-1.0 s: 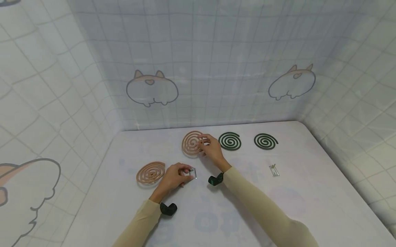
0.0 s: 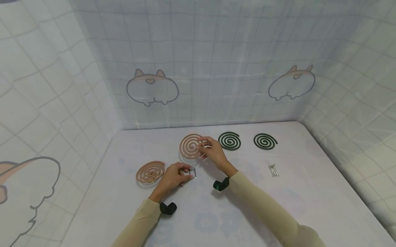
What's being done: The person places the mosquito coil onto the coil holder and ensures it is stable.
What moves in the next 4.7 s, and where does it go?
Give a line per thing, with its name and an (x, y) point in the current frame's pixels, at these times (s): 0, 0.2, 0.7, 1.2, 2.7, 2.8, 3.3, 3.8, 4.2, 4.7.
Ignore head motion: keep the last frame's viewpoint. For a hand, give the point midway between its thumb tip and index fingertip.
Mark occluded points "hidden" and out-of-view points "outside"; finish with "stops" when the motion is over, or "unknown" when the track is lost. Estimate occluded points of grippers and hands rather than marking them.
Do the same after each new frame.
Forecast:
brown mosquito coil: (192, 146) (192, 147) (193, 150) (194, 152) (191, 161) stops
right hand: (192, 144) (192, 145) (193, 147) (194, 149) (192, 156) (192, 156) (191, 161) (188, 166) stops

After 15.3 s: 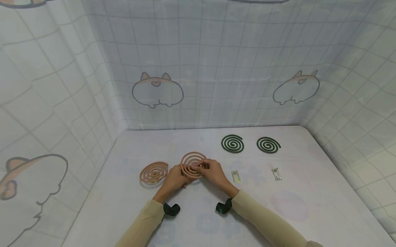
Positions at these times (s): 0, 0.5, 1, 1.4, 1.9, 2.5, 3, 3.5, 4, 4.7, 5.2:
left hand: (186, 177) (187, 178) (187, 177) (188, 176) (185, 170) (185, 169) (184, 169) (182, 170) (180, 173) (181, 172) (190, 174)
right hand: (188, 168) (188, 168) (188, 168) (189, 168) (189, 169) (189, 169) (190, 168) (193, 166) (197, 165) (202, 162) (207, 160)

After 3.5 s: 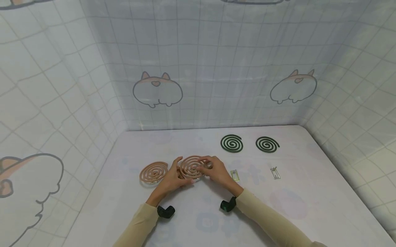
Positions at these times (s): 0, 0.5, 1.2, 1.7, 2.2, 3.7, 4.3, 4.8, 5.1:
left hand: (182, 169) (179, 172) (180, 170) (189, 173) (201, 176) (223, 178) (225, 177) stops
right hand: (192, 165) (196, 164) (201, 161) (206, 159) (210, 157) (225, 151) (229, 147) (233, 146) (235, 145)

